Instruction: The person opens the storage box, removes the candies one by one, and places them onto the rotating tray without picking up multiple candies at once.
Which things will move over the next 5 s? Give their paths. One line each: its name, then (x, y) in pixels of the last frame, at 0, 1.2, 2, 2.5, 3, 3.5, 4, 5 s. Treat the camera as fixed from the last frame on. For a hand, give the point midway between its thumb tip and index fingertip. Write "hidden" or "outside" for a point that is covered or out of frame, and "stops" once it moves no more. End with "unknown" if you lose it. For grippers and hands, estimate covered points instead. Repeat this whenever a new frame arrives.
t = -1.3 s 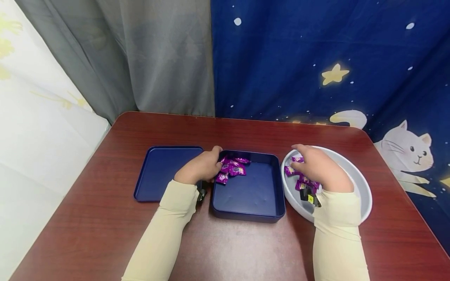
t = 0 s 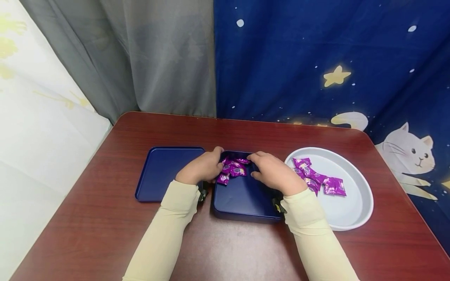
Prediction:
purple wrapped candy: (243, 162) (245, 166) (249, 172) (252, 176) (253, 180) (252, 181) (254, 180) (274, 170)
right hand: (245, 166) (239, 172) (245, 178) (247, 177) (250, 180) (250, 183) (252, 180) (272, 171)

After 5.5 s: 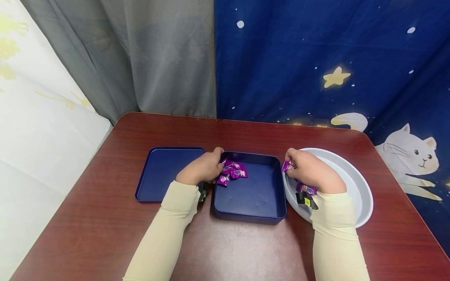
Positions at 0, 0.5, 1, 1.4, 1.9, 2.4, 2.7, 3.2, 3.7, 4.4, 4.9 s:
purple wrapped candy: (287, 166) (299, 163) (312, 164) (313, 165) (313, 165) hidden hidden hidden hidden (316, 175) (316, 175)
right hand: (286, 168) (298, 166) (307, 166) (307, 168) (306, 169) (306, 164) (305, 162) (291, 160) (277, 161) (242, 171) (233, 178)

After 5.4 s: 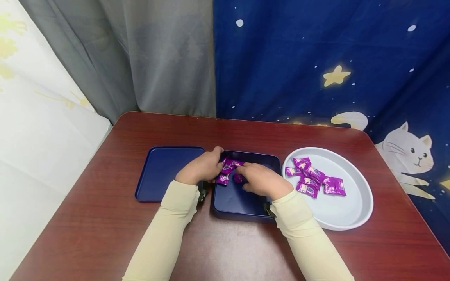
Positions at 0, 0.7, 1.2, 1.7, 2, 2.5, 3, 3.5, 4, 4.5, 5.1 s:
purple wrapped candy: (238, 178) (243, 187) (246, 187) (248, 183) (248, 181) (251, 177) (262, 169) (284, 162) (298, 163) (303, 164) (309, 165)
right hand: (236, 182) (245, 190) (247, 188) (245, 184) (246, 182) (248, 178) (260, 169) (281, 161) (295, 165) (302, 168) (306, 168)

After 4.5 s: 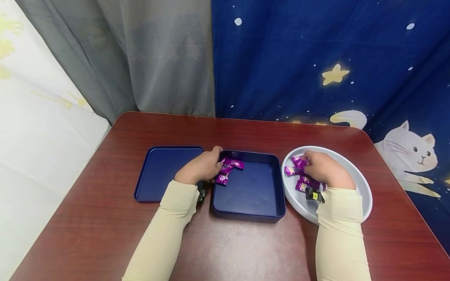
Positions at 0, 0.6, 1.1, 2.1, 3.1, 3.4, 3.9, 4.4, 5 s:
purple wrapped candy: (302, 163) (308, 164) (311, 164) hidden (318, 166) stops
right hand: (301, 167) (306, 167) (306, 165) (298, 157) (261, 161) (252, 163) (239, 168) (232, 171) (234, 174)

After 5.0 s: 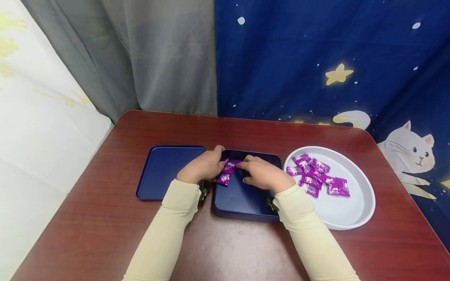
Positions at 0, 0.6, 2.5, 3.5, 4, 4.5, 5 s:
purple wrapped candy: (238, 163) (250, 176) (266, 170) (298, 163) (310, 160) (313, 163) (315, 161)
right hand: (236, 174) (246, 179) (263, 171) (293, 165) (304, 162) (308, 167) (308, 165)

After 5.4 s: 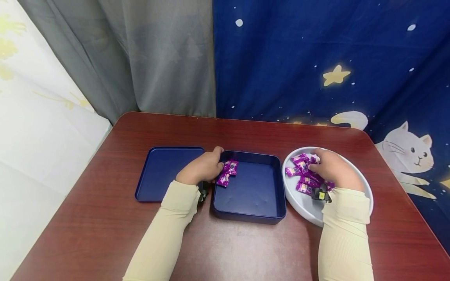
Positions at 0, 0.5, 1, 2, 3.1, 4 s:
purple wrapped candy: (231, 169) (231, 169) (231, 169) (231, 169) (232, 170) (246, 186)
right hand: (306, 160) (292, 157) (266, 160) (231, 175) (229, 179) (239, 183)

